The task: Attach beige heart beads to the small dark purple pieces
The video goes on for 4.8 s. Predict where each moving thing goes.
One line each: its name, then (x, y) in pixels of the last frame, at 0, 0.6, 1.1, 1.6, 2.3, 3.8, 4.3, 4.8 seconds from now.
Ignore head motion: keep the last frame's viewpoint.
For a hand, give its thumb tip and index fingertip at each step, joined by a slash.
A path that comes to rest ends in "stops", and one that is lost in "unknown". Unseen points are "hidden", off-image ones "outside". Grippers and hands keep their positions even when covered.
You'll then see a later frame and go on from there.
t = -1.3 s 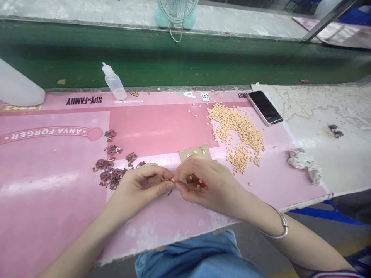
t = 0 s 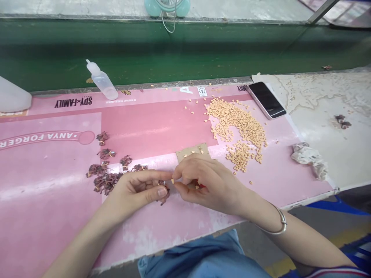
small dark purple piece: (163, 192) (160, 191) (160, 191) (165, 188) (172, 212) (181, 53) (188, 62) (188, 62)
small clear glue bottle: (103, 81) (103, 81) (103, 81) (103, 81) (103, 81) (103, 81) (94, 104) (74, 124)
pile of dark purple pieces: (110, 170) (110, 170) (110, 170) (110, 170) (110, 170) (110, 170) (110, 170) (122, 177)
beige heart bead: (173, 181) (214, 183) (216, 184) (216, 183) (175, 212) hidden hidden hidden
left hand: (173, 192)/(174, 175) (170, 193)/(171, 178) (170, 197)/(168, 179) (172, 194)/(169, 180) (174, 199)/(169, 196) (145, 73)/(137, 64) (102, 99)/(94, 94) (108, 154)/(100, 140)
right hand: (181, 173)/(185, 191) (221, 180)/(222, 193) (225, 180)/(226, 198) (227, 181)/(229, 201) (178, 223)/(171, 224) unknown

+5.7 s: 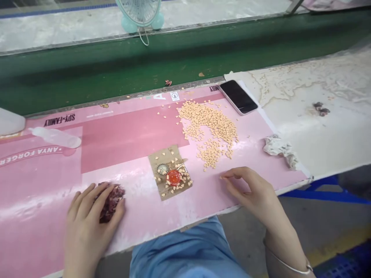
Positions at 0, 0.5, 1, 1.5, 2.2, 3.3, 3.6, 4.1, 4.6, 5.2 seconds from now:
beige heart bead: hidden hidden hidden hidden hidden (212, 191) (184, 224) (165, 225) (161, 218) (178, 183)
left hand: (116, 200)/(114, 180) (165, 201)/(154, 166) (161, 195)/(157, 165) (162, 195)/(158, 164) (157, 192)/(157, 164) unknown
right hand: (226, 178)/(224, 177) (224, 179)/(220, 180) (225, 180)/(221, 182) (224, 179)/(221, 180) (226, 177)/(225, 180) (215, 189)/(218, 198) (189, 227)/(190, 240) (173, 223)/(167, 238) (168, 218)/(162, 231) (185, 182)/(181, 195)

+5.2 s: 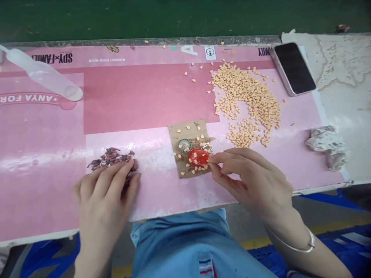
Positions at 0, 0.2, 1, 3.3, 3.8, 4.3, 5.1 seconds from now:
small dark purple piece: hidden hidden (168, 196) outside outside stops
beige heart bead: (208, 163) (207, 163) (200, 189) hidden hidden hidden hidden
left hand: (132, 178)/(133, 159) (133, 172)/(136, 161) (162, 199)/(168, 163) (169, 21)/(160, 11) (139, 100)/(132, 102) (136, 161)/(133, 155) (157, 167)/(160, 154)
right hand: (216, 163)/(215, 178) (214, 164)/(210, 174) (204, 186)/(240, 219) unknown

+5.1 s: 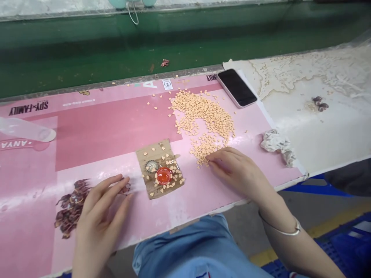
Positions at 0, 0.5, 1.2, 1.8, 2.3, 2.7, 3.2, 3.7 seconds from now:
small dark purple piece: (125, 188) (125, 190) (159, 215) (150, 213) (140, 197) (134, 187) (137, 191) (136, 206)
beige heart bead: hidden (208, 163) (174, 209) (164, 203) (168, 178) (168, 177) (164, 181) (160, 189)
left hand: (126, 193)/(129, 180) (127, 193)/(126, 177) (160, 208)/(170, 211) (155, 205)/(165, 207) unknown
right hand: (213, 160)/(208, 163) (214, 164)/(208, 167) (180, 203)/(180, 219) (170, 199)/(169, 207) (177, 177)/(170, 186) (176, 181)/(173, 189) (174, 189)/(170, 196) (166, 188)/(172, 207)

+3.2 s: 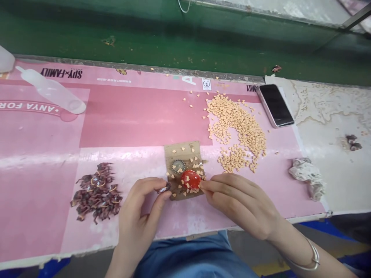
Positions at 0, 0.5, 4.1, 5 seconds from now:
small dark purple piece: (164, 188) (174, 207) (255, 82) (255, 82)
beige heart bead: (200, 185) (202, 194) hidden hidden
left hand: (161, 190)/(165, 186) (170, 204)/(169, 198) (102, 196)/(96, 194) (204, 208)/(209, 222)
right hand: (215, 197)/(205, 202) (210, 195)/(217, 218) (243, 173)/(242, 162) (220, 216)/(234, 226)

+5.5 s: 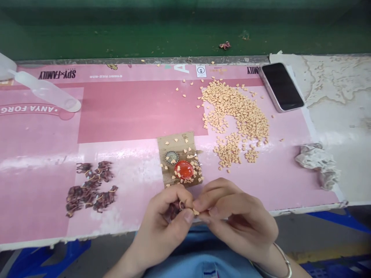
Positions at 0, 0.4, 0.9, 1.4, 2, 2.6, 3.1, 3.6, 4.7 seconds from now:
small dark purple piece: (176, 208) (192, 215) (172, 202) (153, 189) (145, 187) (146, 199) (166, 210) (187, 205) (151, 33)
beige heart bead: (196, 212) (204, 210) (197, 203) (194, 173) (185, 176) (193, 166) (190, 184) (186, 204) hidden
left hand: (199, 205)/(188, 220) (199, 207)/(202, 221) (190, 201)/(197, 212) (151, 195)/(166, 177) (146, 195)/(150, 194) (155, 202)/(151, 195) (171, 207)/(169, 197) (179, 206)/(174, 200) (122, 145)/(119, 143)
right hand: (201, 209)/(209, 226) (209, 209)/(213, 222) (203, 200)/(207, 216) (200, 179)/(199, 191) (191, 183)/(186, 192) (198, 171)/(202, 188) unknown

